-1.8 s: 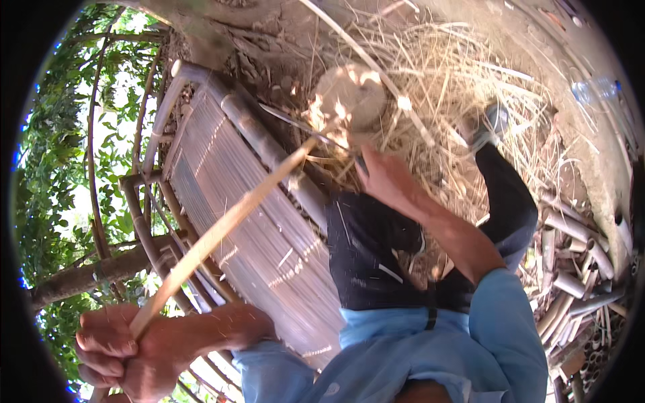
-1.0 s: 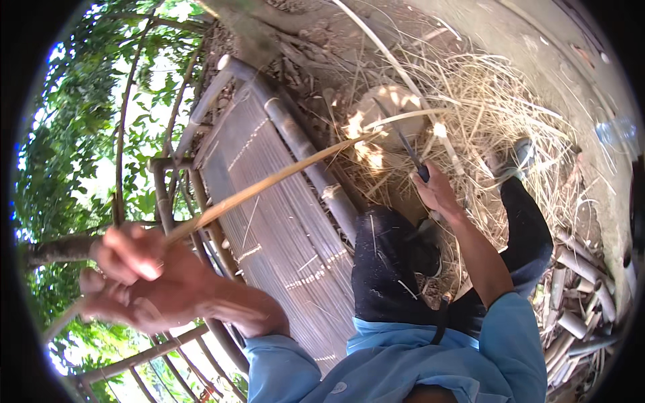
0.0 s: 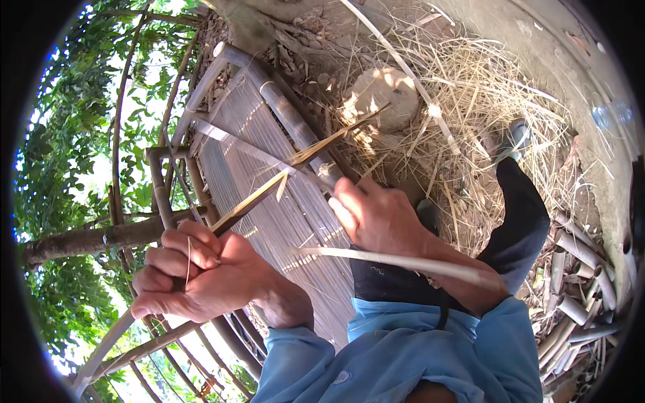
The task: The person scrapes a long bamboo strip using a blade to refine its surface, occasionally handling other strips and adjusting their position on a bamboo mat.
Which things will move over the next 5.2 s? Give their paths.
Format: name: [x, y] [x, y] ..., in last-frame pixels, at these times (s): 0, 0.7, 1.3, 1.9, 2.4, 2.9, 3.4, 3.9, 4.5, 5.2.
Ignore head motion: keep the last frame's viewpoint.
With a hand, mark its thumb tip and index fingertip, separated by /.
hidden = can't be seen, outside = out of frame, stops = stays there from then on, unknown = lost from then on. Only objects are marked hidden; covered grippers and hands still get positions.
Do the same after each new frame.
long bamboo strip: [237, 214] [252, 186] [263, 161] [224, 176] [246, 224] [255, 218] [258, 209] [270, 193] [277, 179] [249, 197]
large knife with dark handle: [282, 166] [287, 172] [368, 120] [379, 127] [288, 158] [286, 173] [312, 153] [298, 182] [407, 133] [268, 207]
left hand: [135, 325]/[169, 286] [118, 282]/[152, 273] [101, 250]/[125, 242] [105, 282]/[124, 255] [172, 350]/[179, 300] [170, 350]/[180, 309] [164, 343]/[177, 305] [143, 329]/[175, 305] [124, 306]/[146, 290] [136, 287]/[141, 279]
right hand: [336, 214]/[332, 199] [341, 198]/[335, 183] [395, 146]/[395, 140] [393, 158]/[398, 152] [346, 210]/[347, 195] [345, 209]/[351, 200] [354, 188]/[356, 177] [353, 197]/[359, 190] [414, 153]/[417, 148] [332, 227]/[327, 212]

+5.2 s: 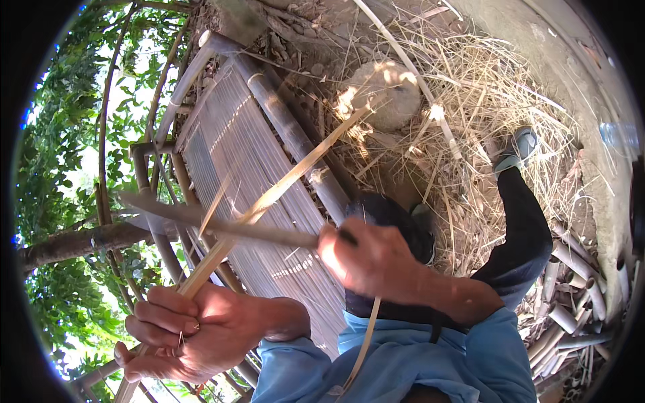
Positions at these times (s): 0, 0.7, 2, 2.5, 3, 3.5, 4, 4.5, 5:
long bamboo strip: [234, 237] [252, 191] [256, 237] [278, 198] [262, 187] [255, 182] [159, 110] hidden [245, 190]
large knife with dark handle: [257, 232] [357, 123] [293, 195] [384, 131] [350, 128] [353, 118] [414, 124] [545, 72] [453, 47]
left hand: [126, 356]/[128, 344] [108, 317]/[115, 315] [157, 396]/[181, 368] [136, 378]/[158, 363] [108, 358]/[126, 339] [92, 345]/[113, 337] [188, 99]/[180, 86] [101, 74]/[117, 60] [274, 228]/[281, 200]
right hand: [329, 253]/[325, 239] [387, 155]/[387, 154] [357, 215]/[364, 209] [398, 150]/[399, 145] [382, 161]/[388, 154] [384, 147]/[386, 142] [415, 142]/[423, 132] [531, 117]/[530, 130] [495, 181]/[490, 172]

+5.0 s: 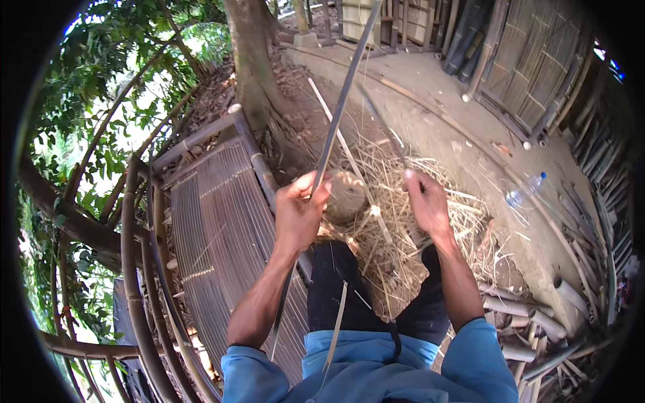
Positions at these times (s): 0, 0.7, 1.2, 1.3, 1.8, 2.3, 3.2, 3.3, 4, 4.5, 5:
long bamboo strip: [322, 166] [338, 207] [332, 235] [330, 237] [344, 247] [333, 242] [326, 259] [323, 265] [365, 271] [353, 280] [355, 284]
large knife with dark handle: [391, 139] [356, 190] [370, 176] [332, 232] [412, 152] [332, 263] [325, 278] [333, 254] [408, 183] [408, 189] [388, 195]
left hand: [328, 184]/[332, 177] [333, 252]/[332, 246] [308, 299]/[314, 295] [319, 279]/[325, 277] [319, 323]/[323, 318] [331, 284]/[333, 275] [328, 288]/[330, 269] [325, 288]/[329, 271] [323, 354]/[323, 335] outside/[433, 390] [407, 293]/[390, 281]
right hand: [405, 174]/[407, 186] [374, 201]/[392, 202] [384, 189]/[393, 211] [356, 246]/[373, 243] [416, 161]/[421, 181] [349, 275]/[367, 265] [349, 289]/[370, 278] [353, 269]/[377, 266] [395, 196]/[390, 200] [393, 200]/[392, 210] [373, 210]/[372, 213]

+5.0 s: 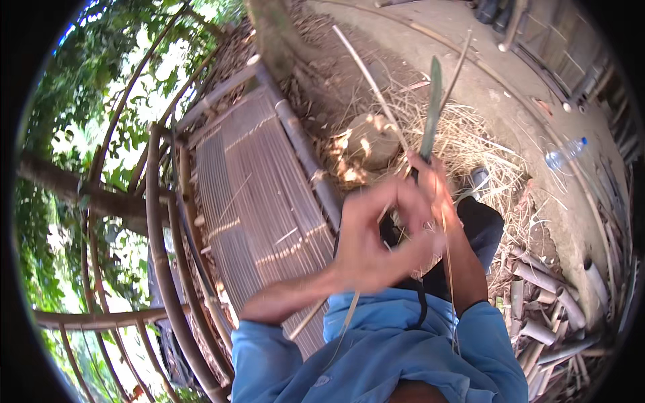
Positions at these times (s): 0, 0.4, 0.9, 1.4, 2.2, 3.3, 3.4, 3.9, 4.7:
long bamboo strip: [388, 230] [381, 233] [380, 238] [383, 234] [403, 166] [410, 171] [412, 176] [392, 176] [393, 180]
large knife with dark handle: [429, 133] [436, 146] [440, 145] [443, 146] [428, 155] [475, 119] [486, 123] [397, 178] [402, 194]
left hand: [447, 247]/[426, 229] outside outside outside [401, 188]/[402, 185] [340, 266]/[341, 264] [337, 274]/[339, 268] [381, 215]/[384, 201] [371, 234]/[372, 219]
right hand: [412, 148]/[411, 152] [418, 154]/[415, 160] [421, 153]/[418, 161] [423, 149]/[423, 157] [435, 180]/[440, 182] [483, 131]/[485, 155] [490, 129]/[492, 154] [422, 196]/[430, 198] [423, 198]/[434, 195]

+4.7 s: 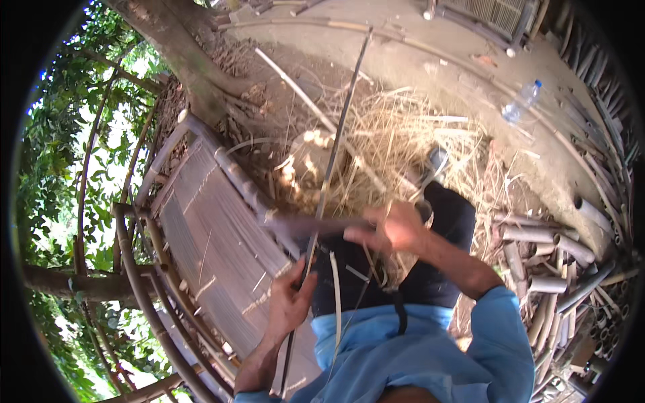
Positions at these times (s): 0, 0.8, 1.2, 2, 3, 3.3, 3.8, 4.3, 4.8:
long bamboo strip: [319, 215] [319, 233] [309, 217] [327, 224] [322, 225] [318, 229] [344, 251] [331, 241] [309, 261]
large knife with dark handle: [333, 225] [385, 84] [362, 135] [368, 130] [324, 208] [331, 211] [425, 78] [354, 158] [349, 148]
left hand: [313, 276]/[311, 260] [296, 354]/[292, 340] [306, 258]/[312, 243] [306, 313]/[312, 301] [317, 255]/[329, 247] [307, 276]/[320, 270] [295, 357]/[301, 355] [321, 260]/[336, 256] [308, 282]/[316, 277]
right hand: [352, 225]/[369, 211] [392, 92]/[411, 114] [381, 154]/[388, 163] [382, 139]/[396, 149] [353, 225]/[372, 218] [354, 205]/[378, 199] [432, 90]/[433, 110] [357, 171]/[349, 176] [352, 193]/[371, 188]

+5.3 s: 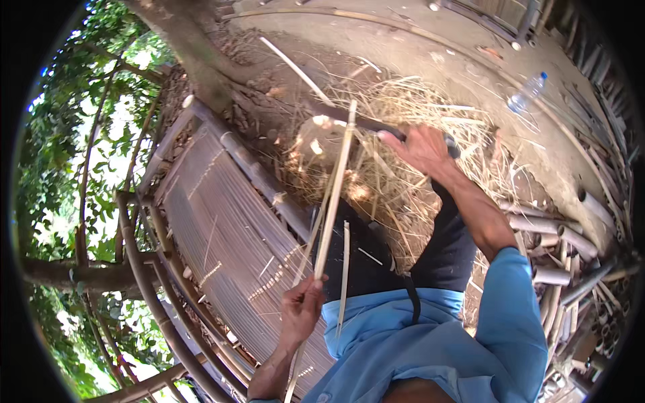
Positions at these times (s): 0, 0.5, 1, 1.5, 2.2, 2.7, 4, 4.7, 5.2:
long bamboo strip: [322, 254] [310, 241] [311, 234] [308, 248] [300, 250] [308, 253] [295, 309] [299, 289] [297, 299]
large knife with dark handle: [371, 124] [355, 151] [356, 148] [359, 151] [340, 165] [358, 141] [320, 144] [311, 146] [299, 151]
left hand: [317, 281]/[326, 279] [303, 260]/[314, 255] [305, 266]/[315, 263] [300, 287]/[310, 284] [301, 282]/[302, 268] [306, 293]/[307, 281] [249, 292]/[259, 289] [270, 300]/[258, 290] [219, 286]/[234, 288]
right hand: [377, 155]/[394, 162] [368, 170]/[383, 170] [372, 174]/[387, 173] [383, 151]/[400, 159] [362, 191]/[383, 183] [376, 148]/[398, 152] [302, 149]/[300, 147] [289, 150]/[292, 148] [278, 159]/[283, 159]

